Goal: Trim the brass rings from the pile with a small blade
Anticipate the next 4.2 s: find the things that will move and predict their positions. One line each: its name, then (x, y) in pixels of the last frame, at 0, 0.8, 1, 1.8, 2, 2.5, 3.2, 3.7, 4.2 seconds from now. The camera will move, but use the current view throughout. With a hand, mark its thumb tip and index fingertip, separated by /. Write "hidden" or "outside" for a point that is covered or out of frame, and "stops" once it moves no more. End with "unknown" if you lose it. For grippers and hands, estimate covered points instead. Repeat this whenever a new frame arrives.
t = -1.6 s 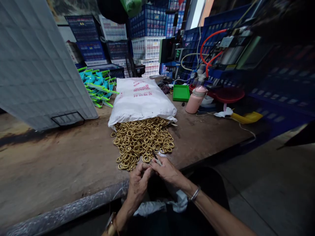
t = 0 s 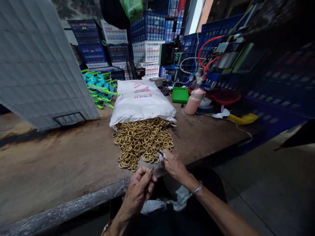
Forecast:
small blade with white-wrapped handle: (162, 154) (159, 153) (164, 153) (159, 157) (156, 163) (158, 160) (153, 169) (160, 152) (157, 151)
brass ring: hidden (156, 160) (156, 160) (151, 165) (149, 165) (151, 169) (148, 168) (146, 172) hidden
left hand: (150, 171)/(150, 176) (145, 168)/(146, 174) (147, 165)/(147, 165) (148, 168)/(151, 167) (149, 168)/(151, 169) (149, 167)/(152, 177) (151, 167)/(149, 175) (145, 170)/(149, 176) (140, 167)/(142, 172)
right hand: (165, 158)/(162, 157) (160, 155)/(159, 157) (158, 153)/(161, 158) (153, 161)/(155, 166) (150, 163)/(154, 167) (151, 163)/(153, 169) (159, 174)/(153, 171) (163, 155)/(161, 154) (161, 154)/(159, 153)

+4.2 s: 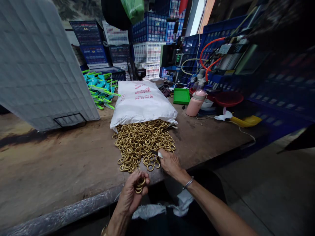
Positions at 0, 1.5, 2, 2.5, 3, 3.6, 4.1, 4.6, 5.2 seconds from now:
small blade with white-wrapped handle: (158, 154) hidden (156, 164) (152, 160) (144, 160) (155, 156) (152, 160) (152, 158) (148, 165)
bunch of brass rings: (140, 186) hidden hidden (134, 185) (132, 184) hidden hidden hidden hidden
brass ring: (157, 165) (148, 168) (148, 175) hidden hidden hidden hidden hidden hidden
brass ring: hidden hidden (150, 168) (150, 168) (148, 169) (148, 168) (145, 164) (145, 165) (141, 163)
left hand: (141, 171)/(143, 176) (146, 169)/(146, 176) (147, 174)/(148, 180) (135, 170)/(138, 171) (134, 170)/(136, 174) (142, 162)/(142, 161) (147, 166)/(149, 166) (145, 163)/(145, 169) (143, 162)/(143, 168)

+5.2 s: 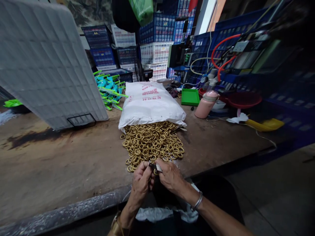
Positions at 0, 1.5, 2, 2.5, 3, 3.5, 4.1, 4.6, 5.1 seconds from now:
small blade with white-wrapped handle: (156, 167) (158, 164) (159, 163) (158, 166) (158, 165) (159, 169) (155, 175) (156, 173) (157, 167)
bunch of brass rings: hidden hidden hidden (144, 180) (144, 184) (147, 187) (147, 186) (148, 186) (146, 189)
left hand: (152, 164)/(151, 170) (147, 165)/(147, 171) (145, 165)/(146, 172) (145, 165)/(146, 166) (148, 167)/(146, 172) (151, 170)/(149, 173) (150, 169)/(149, 167) (152, 168)/(152, 169) (152, 173)/(151, 173)
right hand: (163, 172)/(156, 170) (154, 166)/(155, 170) (154, 165)/(157, 170) (154, 168)/(158, 172) (154, 166)/(155, 170) (151, 169)/(155, 174) (159, 177)/(155, 175) (162, 175)/(156, 172) (167, 171)/(162, 169)

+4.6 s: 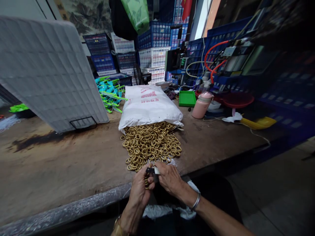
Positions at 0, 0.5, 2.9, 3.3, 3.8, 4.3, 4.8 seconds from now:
small blade with white-wrapped handle: (154, 170) (155, 166) (166, 162) (165, 163) (165, 164) (165, 165) (160, 176)
left hand: (150, 165)/(150, 166) (150, 169)/(149, 170) (160, 165)/(159, 167) (157, 165)/(157, 164) (156, 173)/(160, 173) (157, 171)/(158, 177) (156, 172)/(155, 178)
right hand: (160, 172)/(155, 170) (165, 169)/(160, 167) (159, 165)/(160, 169) (158, 165)/(159, 169) (158, 167)/(161, 175) (160, 167)/(161, 174) (166, 181)/(160, 177)

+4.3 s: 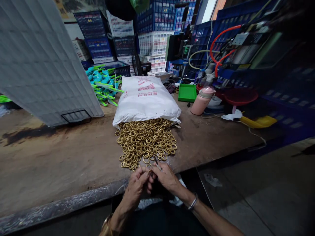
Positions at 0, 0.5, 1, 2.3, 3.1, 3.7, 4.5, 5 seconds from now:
small blade with white-wrapped handle: (158, 164) (153, 173) (151, 160) (152, 159) (152, 159) (151, 162) (152, 160) (150, 166)
brass ring: (150, 172) (149, 168) (138, 179) hidden hidden hidden hidden hidden
left hand: (150, 171)/(151, 176) (149, 172)/(148, 177) (138, 178)/(140, 181) (145, 163)/(147, 163) (142, 165)/(143, 169) (142, 168)/(143, 173) (141, 170)/(142, 174) (133, 169)/(135, 168)
right hand: (153, 166)/(153, 173) (159, 178)/(153, 174) (154, 163)/(153, 162) (147, 164)/(151, 167) (145, 160)/(147, 169) (145, 162)/(147, 168) (159, 165)/(154, 163) (153, 168)/(151, 167)

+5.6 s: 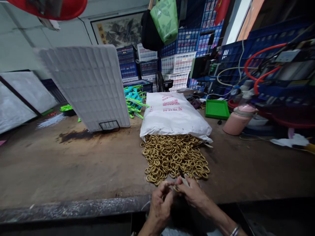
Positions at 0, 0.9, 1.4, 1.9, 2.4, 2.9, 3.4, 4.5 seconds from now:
small blade with white-wrapped handle: (184, 180) (181, 183) (175, 189) (173, 174) (164, 164) (174, 171) (175, 173) (169, 180)
brass ring: (175, 187) (173, 189) (169, 186) (169, 190) hidden hidden hidden hidden
left hand: (174, 191)/(175, 187) (172, 187)/(174, 194) (170, 185)/(170, 190) (170, 191)/(173, 200) (162, 187)/(164, 188) (164, 173)/(163, 171) (169, 176)/(168, 183) (166, 177)/(164, 183)
right hand: (177, 185)/(179, 186) (174, 183)/(176, 191) (179, 194)/(175, 194) (180, 179)/(174, 176) (171, 167)/(166, 164) (173, 173)/(169, 171) (169, 172)/(172, 179) (179, 188)/(171, 183)

